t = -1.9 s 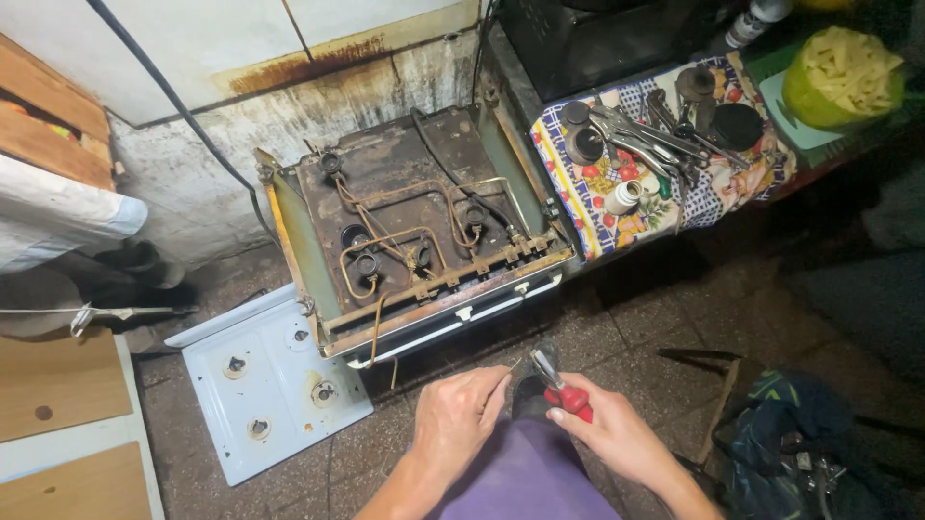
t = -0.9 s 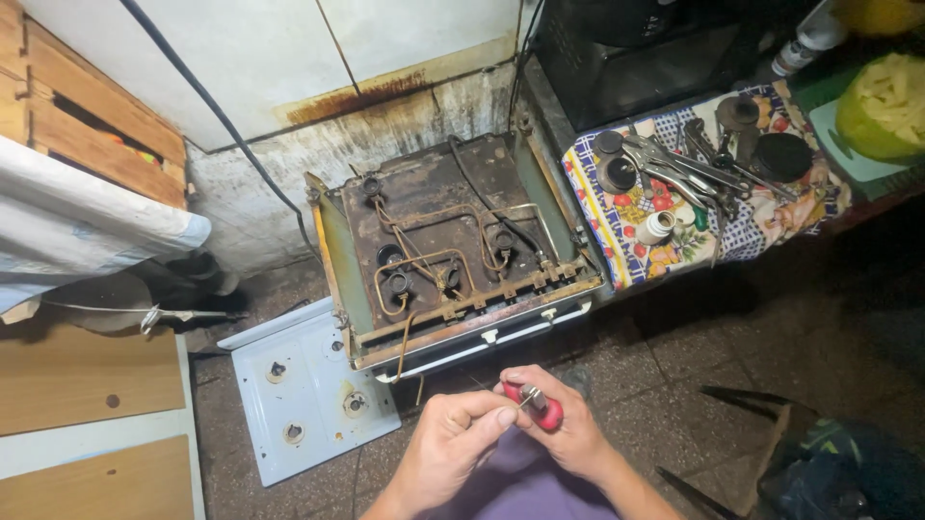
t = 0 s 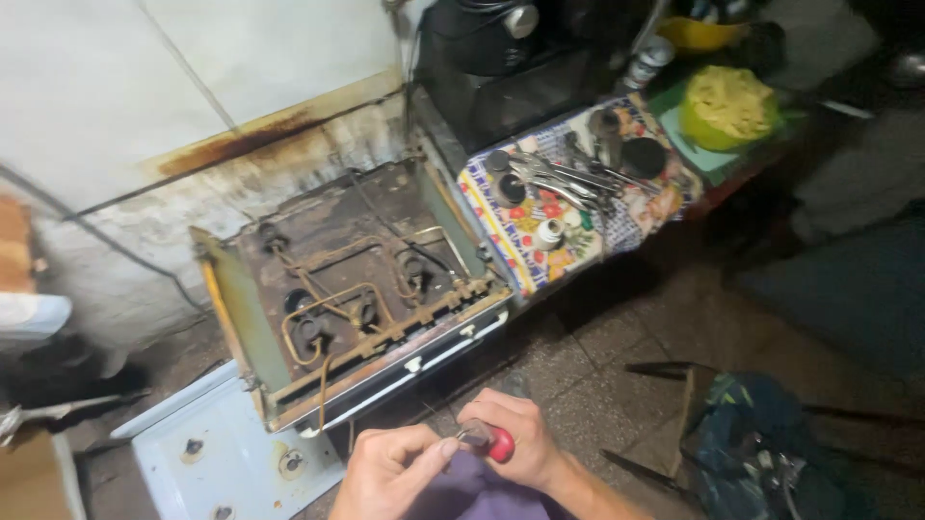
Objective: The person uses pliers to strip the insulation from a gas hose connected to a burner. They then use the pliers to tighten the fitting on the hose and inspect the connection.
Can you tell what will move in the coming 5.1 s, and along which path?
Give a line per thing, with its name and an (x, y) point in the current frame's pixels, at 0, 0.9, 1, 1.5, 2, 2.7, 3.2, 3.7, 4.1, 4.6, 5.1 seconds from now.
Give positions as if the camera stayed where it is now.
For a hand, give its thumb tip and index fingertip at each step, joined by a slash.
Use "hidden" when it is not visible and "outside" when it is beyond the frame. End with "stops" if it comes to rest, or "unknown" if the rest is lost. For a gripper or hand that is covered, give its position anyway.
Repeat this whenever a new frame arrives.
red-handled cutting pliers: (487, 438) (571, 221) (568, 221) (577, 235) stops
thin metal wire: (461, 436) (461, 407) (461, 404) (460, 394) (482, 425) (465, 479) (475, 463) (470, 453) (472, 449) (482, 453) (485, 447)
burner with bent copper gas tube: (324, 373) (324, 373) (324, 373) (324, 373) (331, 399) (314, 387) (306, 390) (281, 392) (282, 389) (314, 390) (305, 391)
left hand: (455, 444)/(443, 475) (456, 339)/(467, 343) (471, 337)/(477, 341) (435, 354)/(445, 358) (332, 433)/(335, 429) (315, 402)/(323, 416) (312, 409)/(335, 404) (292, 418)/(317, 409) (295, 417)/(320, 408) (329, 425)/(354, 418) (325, 431)/(353, 424)
right hand: (458, 437)/(462, 427) (571, 240)/(577, 206) (568, 241)/(577, 205) (466, 420)/(457, 421) (486, 458)/(472, 459) (473, 496)/(457, 497) (495, 496)/(478, 480) (493, 492)/(474, 475) (493, 489)/(474, 471) (486, 466)/(468, 461) (488, 461)/(470, 460)

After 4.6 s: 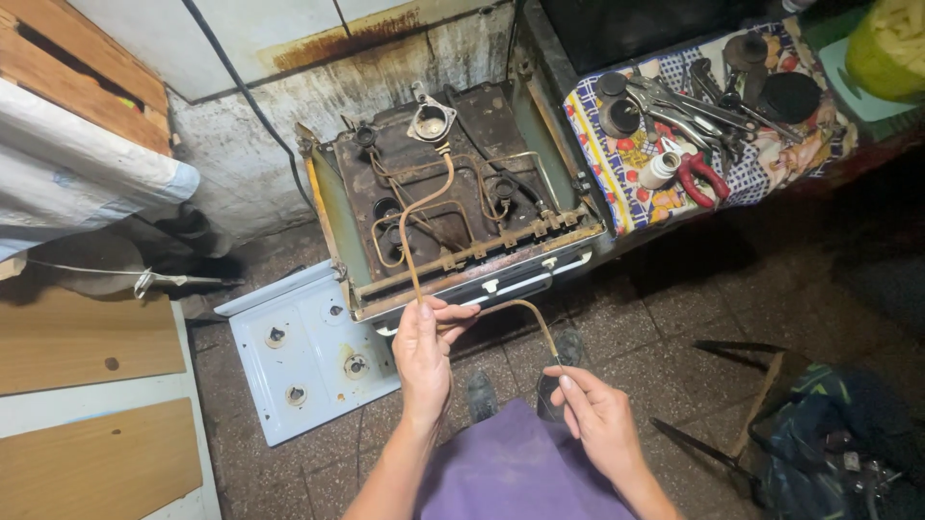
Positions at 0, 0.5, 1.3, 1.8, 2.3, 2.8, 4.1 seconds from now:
thin metal wire: (561, 368) (566, 361) (587, 349) (599, 339) (613, 322) (626, 334) (603, 406)
burner with bent copper gas tube: (412, 272) (407, 266) (378, 266) (413, 300) (442, 302) (435, 317) (497, 450)
left hand: (423, 306)/(445, 306) (423, 306)/(447, 308) (377, 310)/(398, 311) (388, 362)/(422, 350) (420, 344)/(437, 323) (400, 368)/(420, 358) (526, 490)/(496, 448)
right hand: (564, 380)/(544, 374) (569, 374)/(548, 371) (605, 387)/(581, 382) (611, 376)/(591, 372) (632, 366)/(608, 364) (660, 378)/(649, 346) (601, 443)/(588, 450)

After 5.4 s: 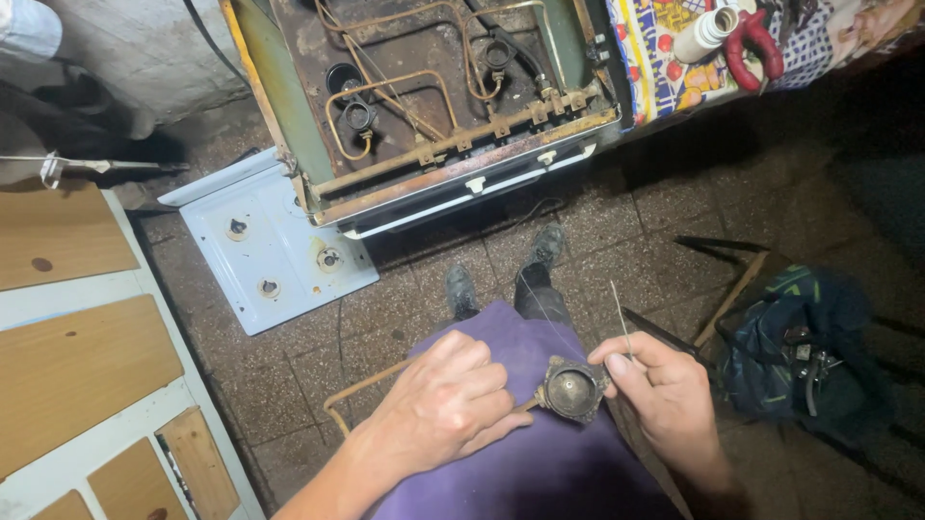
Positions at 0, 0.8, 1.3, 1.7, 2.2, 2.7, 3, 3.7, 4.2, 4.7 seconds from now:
thin metal wire: (623, 324) (781, 152) outside hidden hidden hidden hidden hidden hidden hidden
burner with bent copper gas tube: (462, 393) (515, 280) (609, 208) (564, 187) (555, 156) (569, 189) (555, 211) (351, 396) (375, 498) (377, 503)
silver locking pliers: outside outside outside outside outside outside (810, 77) (584, 323) (577, 377) (576, 387)
left hand: (539, 416)/(481, 417) (523, 298)/(505, 305) (643, 165)/(618, 156) (563, 125)/(562, 129) (540, 82)/(535, 80) (562, 92)/(558, 72) (597, 83)/(583, 83) (470, 309)/(488, 308) (482, 422)/(495, 423) (495, 429)/(497, 438)
right hand: (611, 356)/(593, 364) (763, 188)/(738, 180) outside (523, 71)/(513, 83) outside outside (771, 115)/(759, 126) (583, 384)/(567, 366) (571, 438)/(558, 407) (580, 465)/(558, 409)

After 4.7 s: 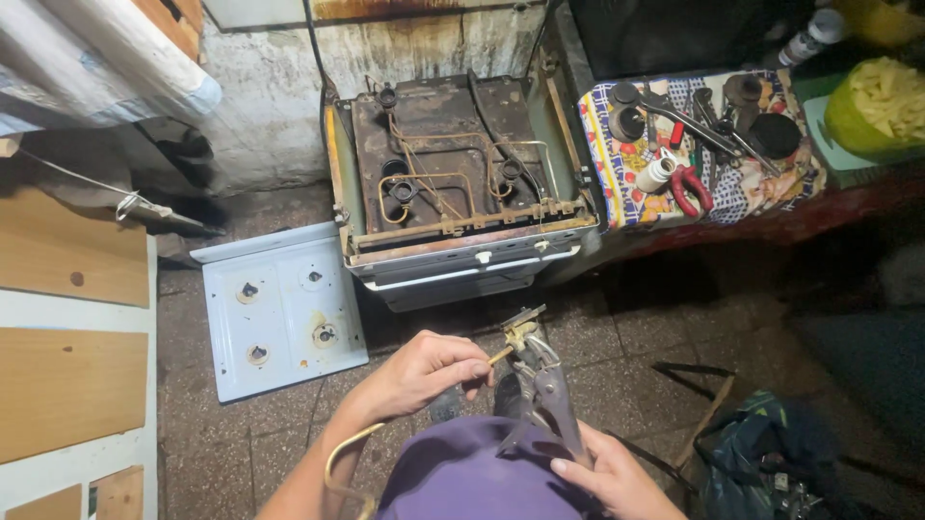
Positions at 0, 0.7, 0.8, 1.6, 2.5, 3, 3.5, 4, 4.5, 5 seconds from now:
burner with bent copper gas tube: (383, 423) (388, 433) (396, 428) (408, 404) (424, 390) (426, 403) (426, 398) (404, 386) (433, 421) (418, 420)
silver locking pliers: (551, 400) (555, 395) (552, 391) (551, 381) (559, 380) (563, 393) (564, 405) (582, 394) (542, 364) (550, 362)
left hand: (488, 365)/(486, 390) (487, 357)/(472, 390) (492, 355)/(476, 381) (508, 333)/(481, 367) (486, 345)/(468, 363) (493, 362)/(469, 372) (490, 361)/(464, 370) (467, 319)/(477, 324) (471, 330)/(485, 341) (471, 336)/(489, 344)
right hand: (551, 465)/(534, 423) (562, 456)/(538, 433) (560, 451)/(536, 427) (551, 439)/(533, 417) (551, 416)/(552, 403) (572, 433)/(562, 401) (566, 438)/(569, 426) (567, 418)/(575, 420) (539, 400)/(546, 385) (540, 393)/(545, 373)

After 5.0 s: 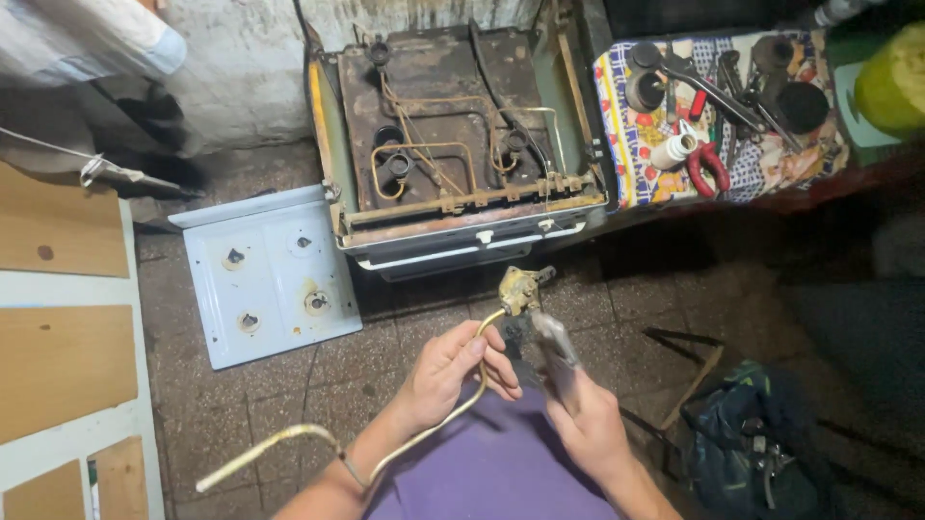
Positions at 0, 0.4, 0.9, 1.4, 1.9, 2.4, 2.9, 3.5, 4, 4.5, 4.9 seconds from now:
burner with bent copper gas tube: (426, 433) (417, 431) (426, 415) (421, 401) (431, 416) (427, 417) (426, 411) (426, 422) (424, 427) (404, 395) (404, 361)
silver locking pliers: (561, 364) (647, 321) (652, 336) (664, 335) (610, 449) (607, 433) (567, 378) (598, 436) (582, 408) (578, 408) (649, 477)
left hand: (481, 344)/(499, 350) (490, 366)/(510, 382) (477, 432)/(475, 416) (520, 347)/(526, 371) (524, 347)/(531, 366) (522, 348)/(529, 364) (521, 339)/(529, 359) (518, 338)/(526, 358) (523, 349)/(530, 368) (524, 381)/(516, 367) (534, 370)/(517, 358)
right hand: (550, 396)/(555, 374) (594, 338)/(602, 322) (595, 344)/(612, 340) (597, 342)/(614, 347) (561, 423)/(562, 415) (576, 416)/(574, 410) (561, 417)/(566, 392) (572, 408)/(564, 426) (550, 411)/(544, 407) (558, 440)/(579, 451) (590, 459)/(585, 456)

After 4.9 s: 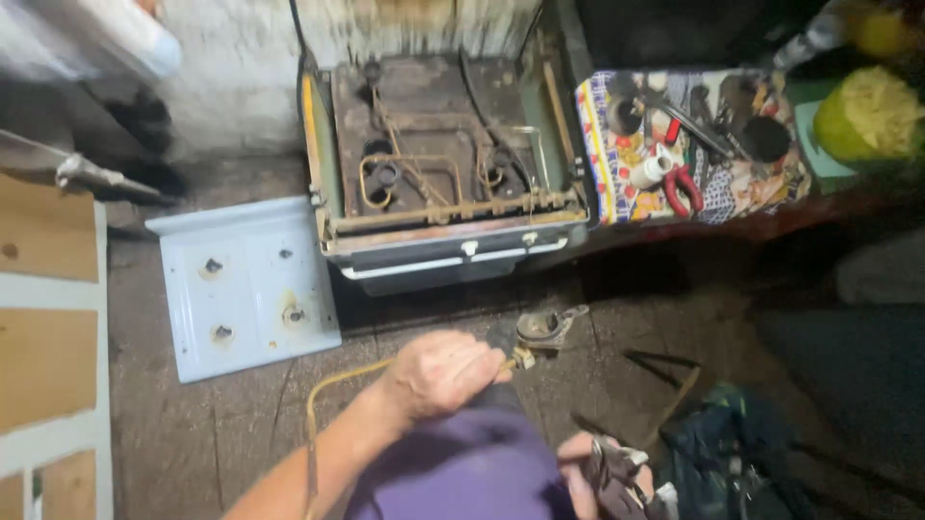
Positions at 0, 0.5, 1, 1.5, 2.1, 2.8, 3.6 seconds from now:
burner with bent copper gas tube: (383, 364) (379, 364) (382, 347) (375, 348) (376, 368) (387, 350) (384, 444)
silver locking pliers: (624, 484) (591, 468) (546, 412) (544, 410) (596, 491) (583, 455) (591, 494)
left hand: (512, 372)/(496, 361) (508, 389)/(492, 375) (504, 381)/(487, 369) (499, 362)/(480, 354) (496, 377)/(482, 367) (498, 360)/(487, 347) (490, 350)/(495, 377)
right hand: (567, 468)/(562, 465) (549, 476)/(567, 472) (542, 462)/(533, 449) (544, 446)/(534, 428) (548, 469)/(537, 463) (541, 445)/(532, 442) (542, 441)/(539, 440)

